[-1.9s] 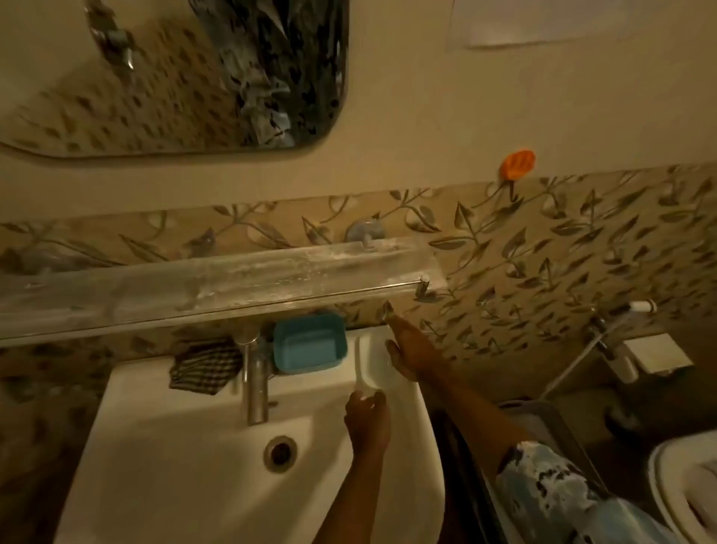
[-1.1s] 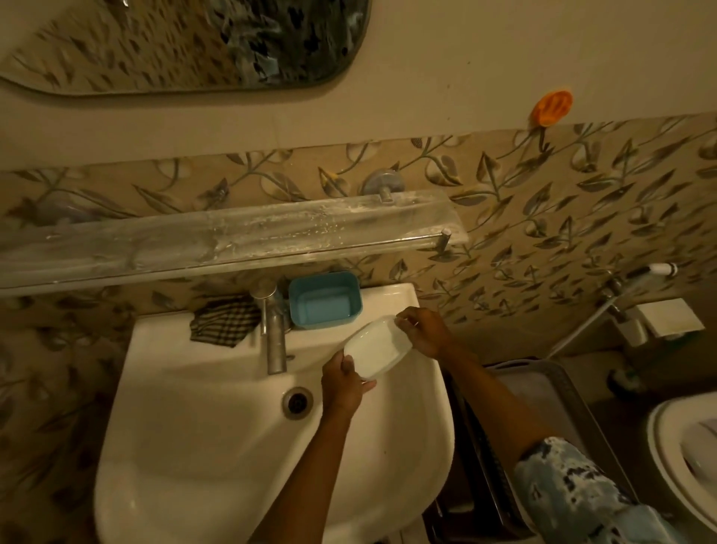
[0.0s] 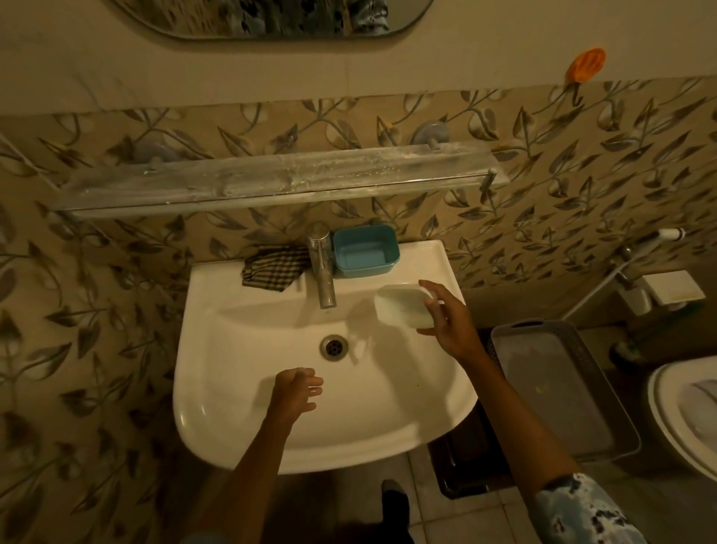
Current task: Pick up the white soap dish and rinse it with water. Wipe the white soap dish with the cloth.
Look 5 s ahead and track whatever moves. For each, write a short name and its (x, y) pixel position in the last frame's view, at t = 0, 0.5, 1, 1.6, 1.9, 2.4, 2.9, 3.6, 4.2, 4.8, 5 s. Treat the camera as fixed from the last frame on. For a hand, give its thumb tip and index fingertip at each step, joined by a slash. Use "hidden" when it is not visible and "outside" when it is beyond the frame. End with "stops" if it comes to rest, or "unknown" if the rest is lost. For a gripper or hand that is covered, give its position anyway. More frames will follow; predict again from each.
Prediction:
white soap dish: (406, 306) (403, 276) (392, 306) (388, 317) (394, 323) (395, 345) (393, 324) (400, 319) (394, 341) (403, 321) (401, 340)
checkered cloth: (274, 267) (274, 267) (274, 267) (274, 267) (274, 267) (274, 267) (291, 267) (391, 319) (379, 328) (386, 366) (382, 346)
left hand: (308, 376)/(316, 375) (323, 357)/(332, 355) (334, 348)/(342, 347) (362, 286)/(372, 281) (367, 292)/(374, 277) (294, 296)/(306, 295) (288, 282)/(283, 260) (389, 324)/(394, 306) (371, 344)/(376, 324) (395, 320)/(403, 325) (385, 306)/(390, 311)
right hand: (427, 297)/(421, 283) (420, 284)/(417, 262) (412, 322)/(406, 296) (398, 334)/(396, 308) (398, 336)/(401, 318) (410, 332)/(400, 331) (408, 314)/(380, 318) (398, 297)/(364, 310) (393, 313)/(376, 315) (407, 312)/(394, 302) (401, 322)/(381, 321)

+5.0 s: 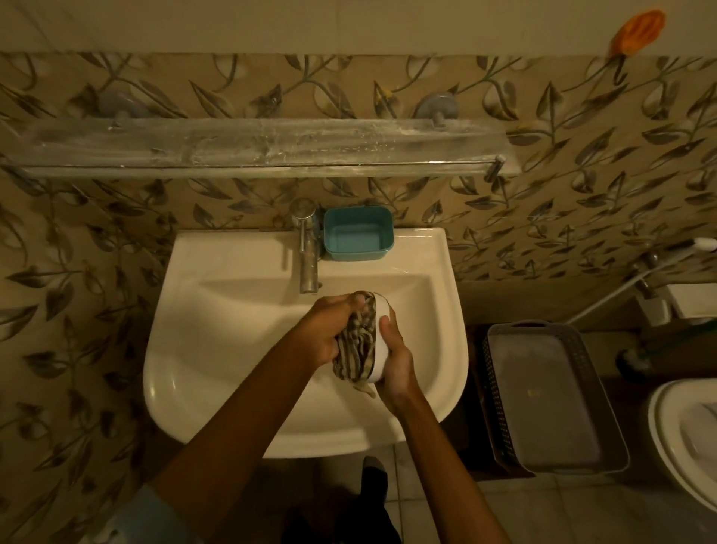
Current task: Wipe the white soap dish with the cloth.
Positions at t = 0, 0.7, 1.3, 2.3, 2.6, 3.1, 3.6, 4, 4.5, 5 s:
white soap dish: (379, 337) (405, 334) (415, 311) (383, 328) (404, 305) (390, 344) (388, 356) (392, 388) (384, 329) (395, 348)
checkered cloth: (355, 342) (390, 363) (411, 390) (371, 323) (364, 360) (377, 303) (366, 307) (349, 372) (359, 357) (376, 382)
left hand: (365, 300)/(371, 304) (392, 366)/(393, 366) (391, 355)/(401, 348) (374, 294)/(372, 295) (368, 324)/(380, 323) (361, 286)/(369, 279) (364, 295)/(353, 286) (372, 319)/(371, 329) (358, 315)/(352, 312) (375, 329)/(364, 326)
right hand: (379, 319)/(361, 313) (414, 314)/(388, 313) (424, 290)/(411, 284) (385, 301)/(381, 283) (408, 290)/(400, 277) (396, 302)/(377, 305) (388, 317)/(381, 308) (373, 322)/(381, 350) (392, 293)/(392, 285) (402, 286)/(402, 308)

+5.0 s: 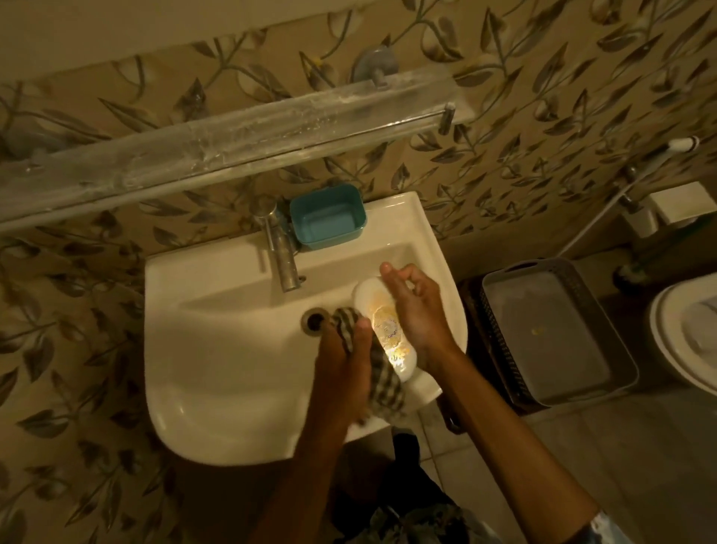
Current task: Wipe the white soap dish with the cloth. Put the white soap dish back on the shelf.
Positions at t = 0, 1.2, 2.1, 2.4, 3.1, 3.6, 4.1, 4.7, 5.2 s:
white soap dish: (387, 328) (403, 333) (402, 324) (403, 260) (404, 299) (404, 323) (374, 306) (232, 263) (130, 124)
checkered cloth: (375, 366) (363, 341) (386, 323) (380, 297) (363, 303) (228, 305) (238, 248) stops
left hand: (361, 314)/(352, 312) (362, 305)/(358, 293) (374, 270)/(374, 238) (422, 333)/(432, 293) (400, 335)/(417, 313) (176, 265)/(186, 257) (223, 244)/(213, 241) (228, 291)/(195, 233) (80, 145)/(44, 113)
right hand: (379, 264)/(385, 286) (413, 285)/(421, 315) (391, 277)/(353, 282) (411, 276)/(359, 293) unknown

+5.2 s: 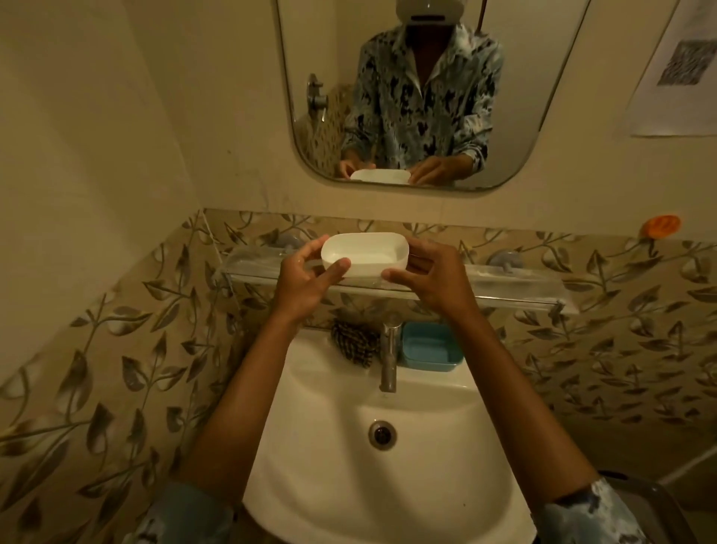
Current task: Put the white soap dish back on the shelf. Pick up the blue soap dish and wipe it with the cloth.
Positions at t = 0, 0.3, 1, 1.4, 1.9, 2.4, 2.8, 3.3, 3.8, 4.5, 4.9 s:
white soap dish: (365, 255) (357, 249) (356, 266) stops
checkered cloth: (355, 342) (355, 342) (355, 342) (355, 342) (344, 355) (448, 360) (469, 429) (465, 493) (410, 363) (476, 397) (449, 379)
blue soap dish: (430, 345) (430, 345) (430, 345) (430, 345) (439, 356) (454, 402) (465, 399) (480, 395) (465, 415) (482, 433) (476, 425)
left hand: (348, 260)/(328, 238) (343, 256)/(330, 235) (337, 265)/(324, 246) (342, 355)/(336, 329) (341, 359)/(324, 359) (441, 370)/(437, 350) (453, 450)/(457, 413) (448, 489)/(466, 460) (427, 363)/(414, 339) (457, 401)/(463, 369) (447, 384)/(446, 360)
right hand: (383, 277)/(395, 239) (373, 270)/(386, 246) (389, 273)/(402, 251) (447, 381)/(447, 354) (448, 366)/(448, 368) (451, 395)/(436, 388) (471, 424)/(452, 412) (506, 405)/(492, 386) (505, 372)/(481, 405) (514, 386)/(493, 422) (516, 392)/(498, 431)

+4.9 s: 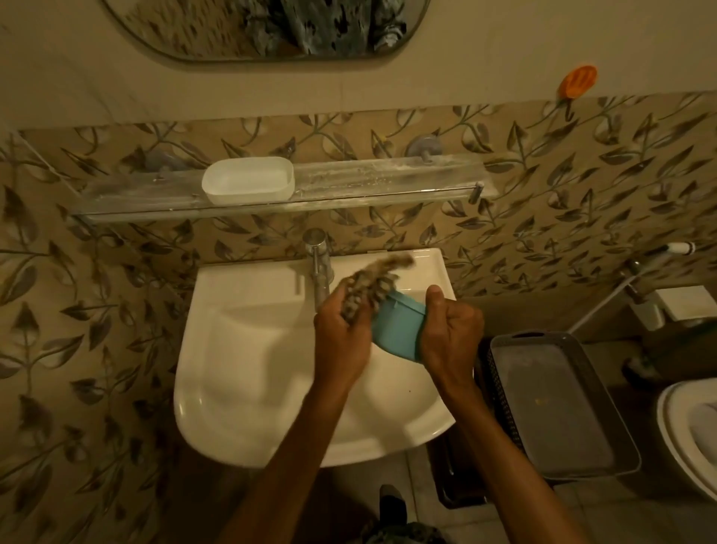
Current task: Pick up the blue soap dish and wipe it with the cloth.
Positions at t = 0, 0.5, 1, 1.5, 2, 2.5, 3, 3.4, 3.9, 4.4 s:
checkered cloth: (369, 287) (352, 296) (284, 299) (350, 282) (359, 281) (381, 293) (325, 250) (360, 270) (424, 311) (360, 274)
blue soap dish: (399, 326) (399, 323) (404, 319) (409, 316) (413, 322) (390, 333) (393, 309) (407, 314) (403, 328) (399, 340)
left hand: (368, 292)/(364, 268) (356, 292)/(356, 280) (290, 288)/(292, 278) (353, 297)/(350, 262) (363, 292)/(357, 262) (375, 301)/(376, 273) (348, 266)/(353, 264) (375, 285)/(384, 284) (417, 329)/(428, 276) (360, 278)/(371, 272)
right hand: (434, 286)/(422, 327) (442, 280)/(425, 317) (448, 301)/(453, 309) (462, 265)/(419, 276) (452, 286)/(422, 288) (406, 296)/(393, 306) (433, 268)/(405, 295) (435, 275)/(418, 313) (430, 282)/(422, 329) (438, 286)/(405, 328)

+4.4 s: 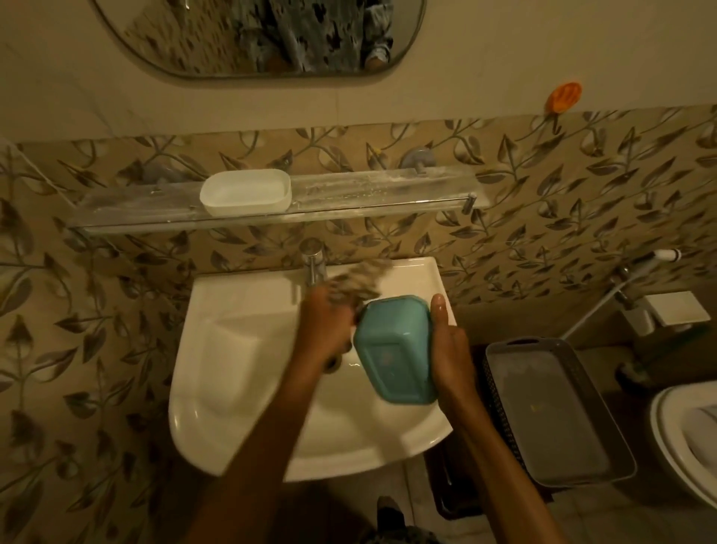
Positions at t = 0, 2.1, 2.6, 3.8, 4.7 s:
checkered cloth: (357, 284) (400, 251) (400, 254) (307, 335) (380, 326)
blue soap dish: (397, 349) (413, 309) (385, 336) (367, 324) (353, 315)
left hand: (357, 287)/(368, 281) (377, 272)/(390, 220) (386, 267)/(397, 252) (332, 340)/(331, 311) (390, 350)/(375, 317)
right hand: (434, 294)/(402, 336) (455, 293)/(418, 277) (425, 309)/(394, 298) (405, 312)/(410, 270) (403, 337)/(378, 316)

